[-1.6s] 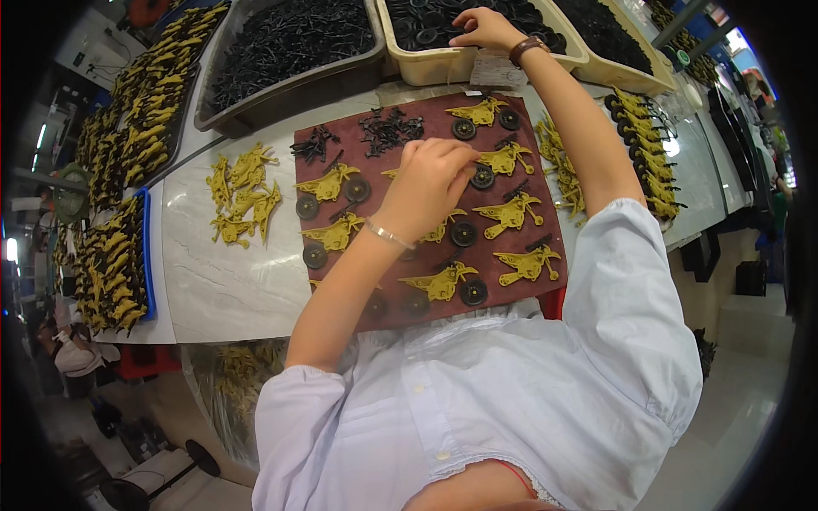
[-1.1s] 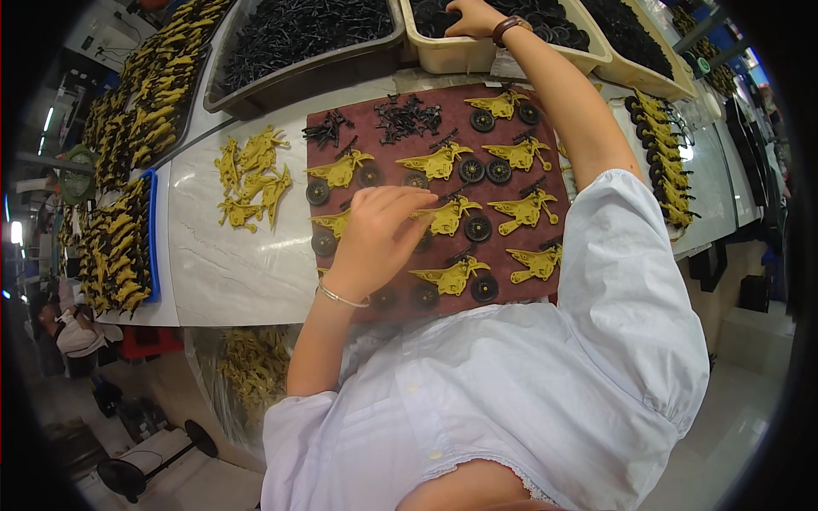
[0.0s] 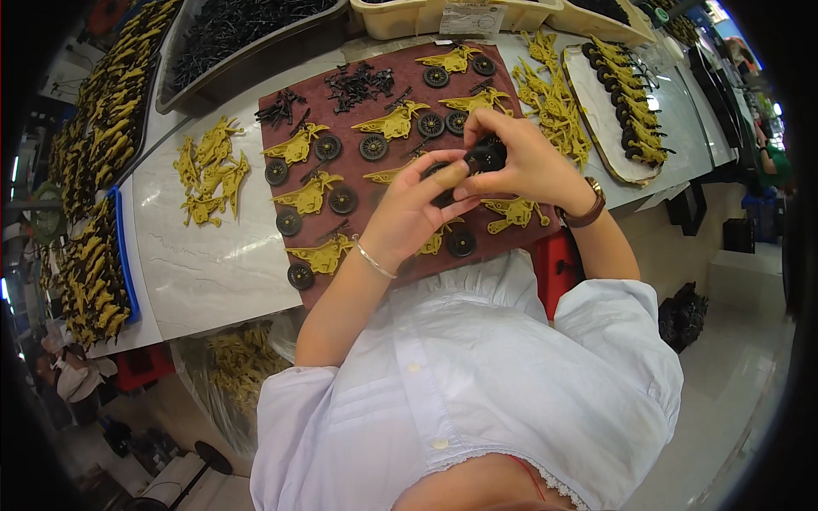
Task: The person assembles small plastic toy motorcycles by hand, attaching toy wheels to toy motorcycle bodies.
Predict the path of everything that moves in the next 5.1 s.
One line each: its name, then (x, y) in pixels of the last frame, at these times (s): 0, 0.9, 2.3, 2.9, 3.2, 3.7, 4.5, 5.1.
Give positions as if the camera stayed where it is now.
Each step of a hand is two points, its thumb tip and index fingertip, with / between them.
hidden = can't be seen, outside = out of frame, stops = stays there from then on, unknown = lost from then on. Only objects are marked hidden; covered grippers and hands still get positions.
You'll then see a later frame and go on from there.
black toy wheel: (472, 159) (480, 174) (474, 177) stops
black toy wheel: hidden (416, 203) hidden (492, 229) stops
black toy wheel: hidden hidden (512, 218) (547, 223) stops
black toy wheel: hidden hidden hidden (458, 210) (472, 203) (528, 160) stops
black toy wheel: hidden (382, 212) (452, 219) (448, 198) (454, 196) (466, 180) (512, 109) (508, 114)
left hand: (444, 167)/(463, 154) (398, 200)/(402, 187) (473, 222)/(481, 199) (449, 214)/(467, 178) (464, 215)/(480, 178) (473, 188)/(474, 166) (506, 99)/(503, 93) (473, 129)/(470, 117)
right hand: (462, 193)/(473, 144) (476, 180)/(477, 159) (525, 221)/(522, 204) (549, 215)/(547, 209) (545, 208)/(548, 197) (538, 161)/(534, 153) (522, 108)/(523, 98) (507, 102)/(505, 95)

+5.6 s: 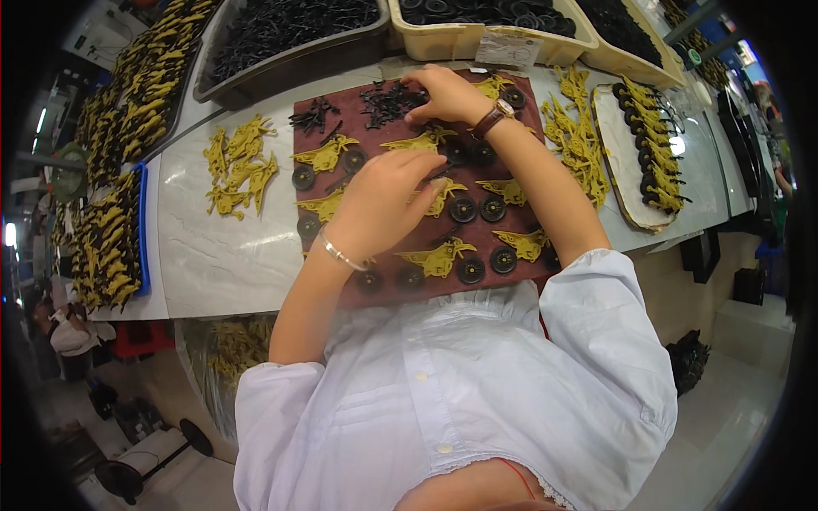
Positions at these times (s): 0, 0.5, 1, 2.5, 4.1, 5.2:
handful of small black plastic pegs: hidden (400, 98) (404, 94) (388, 179) hidden hidden
left hand: (437, 187)/(442, 163) (351, 250)/(348, 223) (342, 258)/(340, 232) (353, 192)/(346, 172) (329, 189)/(324, 160) (328, 221)/(322, 212)
right hand: (411, 119)/(402, 84) (414, 118)/(397, 94) (406, 114)/(403, 95) (360, 186)/(360, 178) (341, 167)/(335, 158) (348, 212)/(339, 204)

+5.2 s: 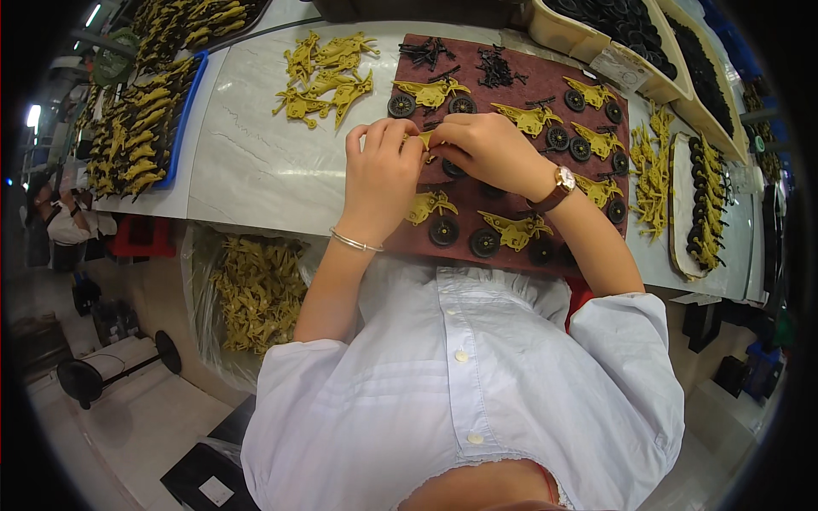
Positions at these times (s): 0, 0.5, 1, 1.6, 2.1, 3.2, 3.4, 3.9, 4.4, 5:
handful of small black plastic pegs: hidden hidden hidden (466, 172) (485, 195) hidden hidden (451, 218) (488, 231) (536, 248)
left hand: (419, 157)/(417, 145) (415, 177)/(416, 151) (414, 179)/(415, 154) (453, 186)/(451, 168) (454, 196)/(458, 187) (404, 239)/(403, 210) (409, 248)/(406, 200) (412, 243)/(410, 199) (463, 227)/(464, 210) (497, 243)/(504, 218)
right hand: (443, 155)/(437, 143) (434, 160)/(434, 155) (437, 174)/(431, 164) (448, 186)/(445, 135) (454, 211)/(457, 170) (422, 228)/(421, 218) (422, 232)/(418, 218) (433, 229)/(434, 212) (465, 242)/(466, 197) (513, 250)/(513, 231)

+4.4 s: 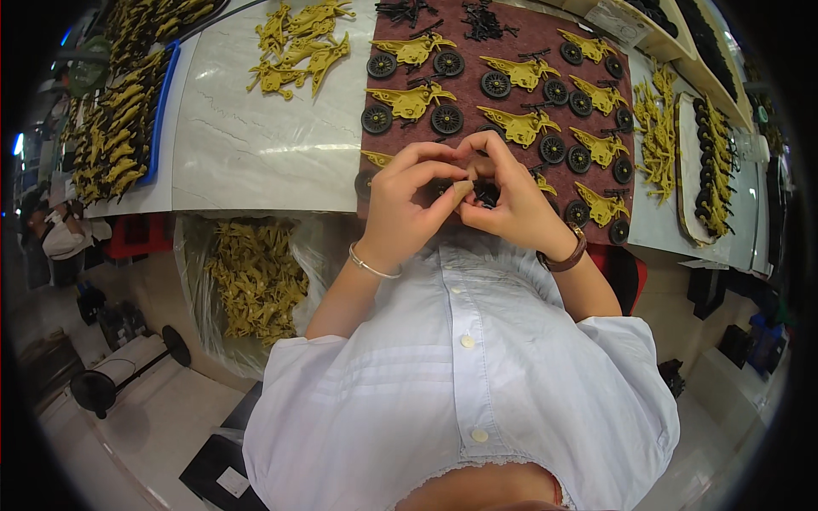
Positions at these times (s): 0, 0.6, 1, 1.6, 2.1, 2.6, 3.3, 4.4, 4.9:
handful of small black plastic pegs: (484, 193) (539, 210) (544, 207) (551, 204) (557, 200) (557, 182) (554, 163) hidden hidden
left hand: (457, 190)/(457, 170) (496, 206)/(502, 177) (492, 230)/(505, 204) (494, 230)/(508, 204) (537, 210)/(548, 193) (538, 177)/(542, 164) (505, 151)/(507, 128) (511, 185)/(515, 136) (507, 190)/(514, 142)
right hand: (460, 206)/(458, 157) (514, 212)/(512, 191) (524, 225)/(522, 214) (527, 226)/(527, 211) (589, 140)/(529, 136) (572, 136)/(537, 145) (530, 158)/(528, 143) stops

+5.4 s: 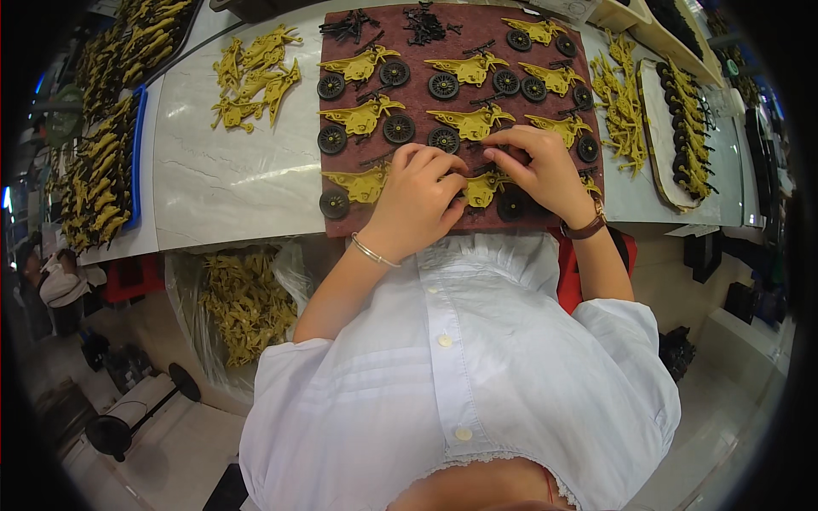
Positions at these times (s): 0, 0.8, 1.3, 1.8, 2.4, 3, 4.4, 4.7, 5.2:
handful of small black plastic pegs: (514, 156) (521, 123) (525, 101) (525, 95) hidden hidden (587, 70) (590, 68) hidden
left hand: (457, 204)/(466, 189) (474, 169)/(471, 149) (479, 108)/(463, 90) (470, 96)/(453, 77) (474, 128)/(458, 80) (473, 123)/(458, 77) (549, 66)/(546, 50) (553, 54)/(552, 36) (540, 24)/(534, 14)
right hand: (493, 157)/(491, 146) (484, 171)/(485, 156) (493, 107)/(492, 98) (489, 100)/(490, 93) (486, 85)/(485, 77) (484, 78)/(479, 71) (558, 58)/(555, 57) (564, 54)/(562, 49) (556, 31)/(553, 29)

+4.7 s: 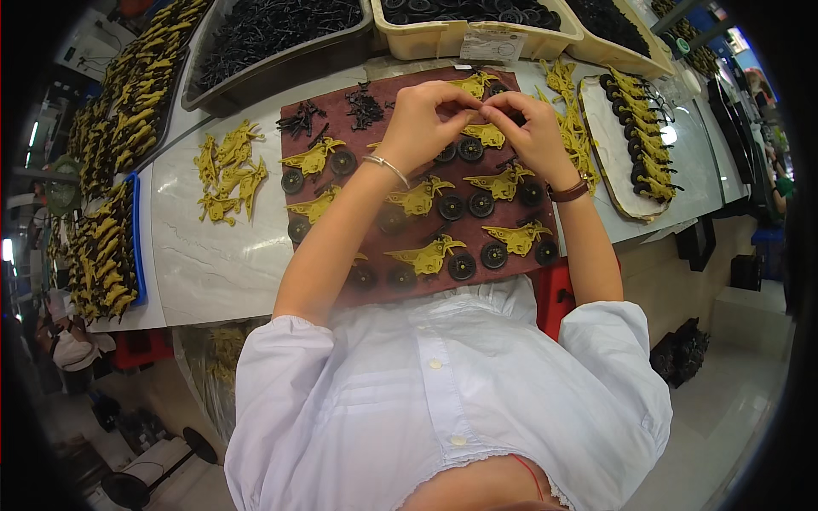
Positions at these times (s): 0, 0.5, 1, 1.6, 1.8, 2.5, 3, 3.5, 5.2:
handful of small black plastic pegs: (514, 116) hidden hidden hidden hidden hidden hidden hidden (525, 191)
left hand: (475, 115)/(473, 96) (464, 82)/(459, 72) (462, 119)/(461, 98) (469, 120)/(464, 99) (469, 107)/(468, 85) (505, 164)/(507, 153) (490, 146)/(484, 136) (483, 165)/(489, 139) (518, 190)/(515, 172)
right hand: (486, 111)/(485, 105) (480, 85)/(480, 83) (482, 97)/(481, 90) (487, 101)/(485, 96) (496, 80)/(486, 80) (521, 100)/(480, 112) (502, 143)/(499, 131) (507, 147)/(501, 140) (531, 133)/(495, 147)

